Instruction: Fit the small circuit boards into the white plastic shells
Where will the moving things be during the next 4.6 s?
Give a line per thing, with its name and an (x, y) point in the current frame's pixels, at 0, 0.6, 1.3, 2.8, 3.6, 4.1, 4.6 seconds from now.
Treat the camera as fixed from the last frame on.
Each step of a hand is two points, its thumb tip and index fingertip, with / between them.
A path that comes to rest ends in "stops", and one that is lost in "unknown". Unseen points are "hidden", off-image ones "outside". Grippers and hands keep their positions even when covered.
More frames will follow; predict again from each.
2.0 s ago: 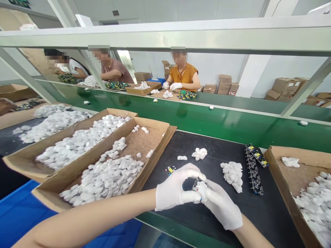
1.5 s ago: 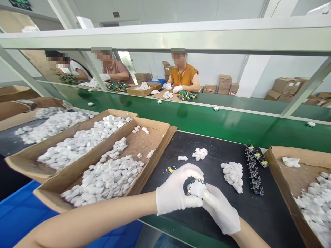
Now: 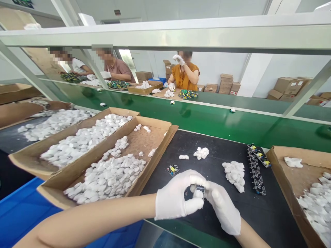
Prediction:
left hand: (201, 200)/(210, 189) (203, 198)/(212, 191) (206, 202)/(211, 183) (206, 206)/(206, 189) (204, 202)/(209, 182) (206, 211)/(209, 186) (205, 208)/(208, 189)
right hand: (209, 190)/(196, 196) (194, 202)/(194, 196) (201, 191)/(197, 203) (205, 181)/(199, 200) (203, 189)/(194, 193) (206, 188)/(195, 200) (200, 191)/(198, 198)

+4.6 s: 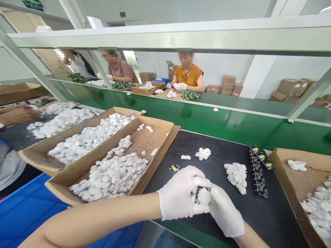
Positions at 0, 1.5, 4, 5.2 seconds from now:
small circuit board with white pieces: (203, 196) (205, 198) (242, 138) (242, 138)
small clump of white pieces: (203, 154) (203, 154) (203, 154) (197, 146)
left hand: (207, 209)/(210, 190) (209, 218)/(211, 191) (208, 136)/(207, 132) (196, 144)/(196, 143)

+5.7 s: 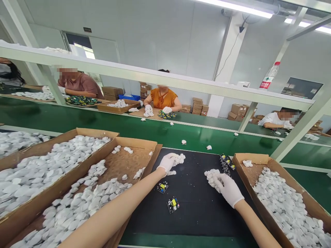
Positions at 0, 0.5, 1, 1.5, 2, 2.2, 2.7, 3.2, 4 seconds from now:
small black circuit board with yellow component: (173, 205) (173, 205) (173, 205) (173, 205) (173, 205) (173, 205) (172, 206) (172, 200) (177, 188)
small clump of white pieces: (179, 159) (182, 165) stops
left hand: (179, 159)/(180, 158) (182, 159)/(182, 158) (194, 167)/(192, 166) (193, 166)/(191, 169) (189, 178)/(190, 180) (186, 173)/(185, 179) (169, 217)/(181, 201) (171, 207)/(174, 194) (174, 191)/(176, 182)
right hand: (215, 179)/(213, 179) (212, 164)/(207, 161) (190, 173)/(191, 172) (194, 168)/(192, 171) (196, 170)/(195, 167) (194, 170)/(192, 167) (192, 169)/(188, 165) (186, 175)/(185, 169) (182, 186)/(179, 181)

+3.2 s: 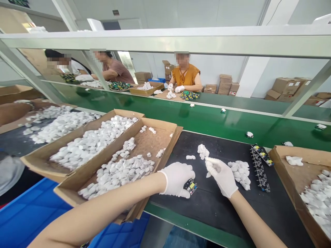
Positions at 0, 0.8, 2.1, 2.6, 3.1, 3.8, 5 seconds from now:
small black circuit board with yellow component: (191, 187) (195, 177) (200, 177) (202, 177) (202, 180) stops
white rounded shell piece: hidden hidden (206, 179) (205, 178) (206, 182) (207, 185) (207, 181)
left hand: (188, 195)/(193, 183) (192, 181)/(195, 171) (196, 179)/(202, 169) (199, 181)/(203, 171) (200, 185)/(204, 174) (202, 188)/(205, 181) (203, 186)/(206, 176)
right hand: (207, 166)/(205, 159) (201, 178)/(197, 173) (203, 175)/(195, 178) (201, 176)/(202, 181) (207, 173)/(208, 187) (206, 175)/(205, 187) (202, 175)/(202, 186)

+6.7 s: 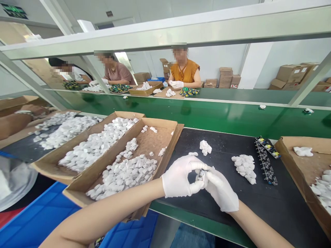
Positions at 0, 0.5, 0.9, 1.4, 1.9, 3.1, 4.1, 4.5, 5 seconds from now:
small black circuit board with yellow component: (201, 177) (201, 179) (201, 180) (193, 167) (199, 171) (203, 181) (198, 180) (199, 177) (199, 185)
white rounded shell piece: (203, 177) (204, 179) (203, 175) (202, 170) (203, 171) (203, 183) (199, 180) (200, 177) (200, 186)
left hand: (202, 179)/(209, 170) (206, 187)/(211, 173) (206, 185)/(212, 174) (202, 173)/(204, 163) (205, 179)/(206, 166) (211, 200)/(208, 171) (205, 191)/(208, 172) (206, 188)/(207, 170) (209, 204)/(213, 181)
right hand: (204, 171)/(200, 177) (201, 177)/(200, 181) (200, 176)/(201, 182) (204, 176)/(201, 171) (202, 173)/(197, 167) (211, 177)/(203, 188) (206, 172)/(195, 184) (205, 171)/(201, 185) (203, 187)/(196, 188)

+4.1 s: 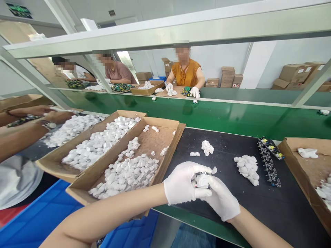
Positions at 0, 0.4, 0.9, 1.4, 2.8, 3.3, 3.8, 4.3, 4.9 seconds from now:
small black circuit board with yellow component: (201, 181) (201, 178) (202, 186) (206, 187) (205, 179) (204, 181) (204, 185) (204, 188) (204, 184)
left hand: (207, 192)/(211, 173) (208, 189)/(210, 171) (212, 206)/(216, 182) (210, 206)/(219, 179) (210, 189)/(213, 169) (212, 187)/(215, 175) (210, 186)/(213, 178) (211, 188)/(212, 182) (213, 190)/(213, 183)
right hand: (209, 173)/(198, 185) (208, 173)/(204, 186) (207, 188)/(199, 189) (208, 185)/(199, 185) (210, 173)/(204, 184) (205, 178)/(198, 177) (204, 179)/(195, 173) (204, 179)/(196, 178) (202, 178)/(198, 182)

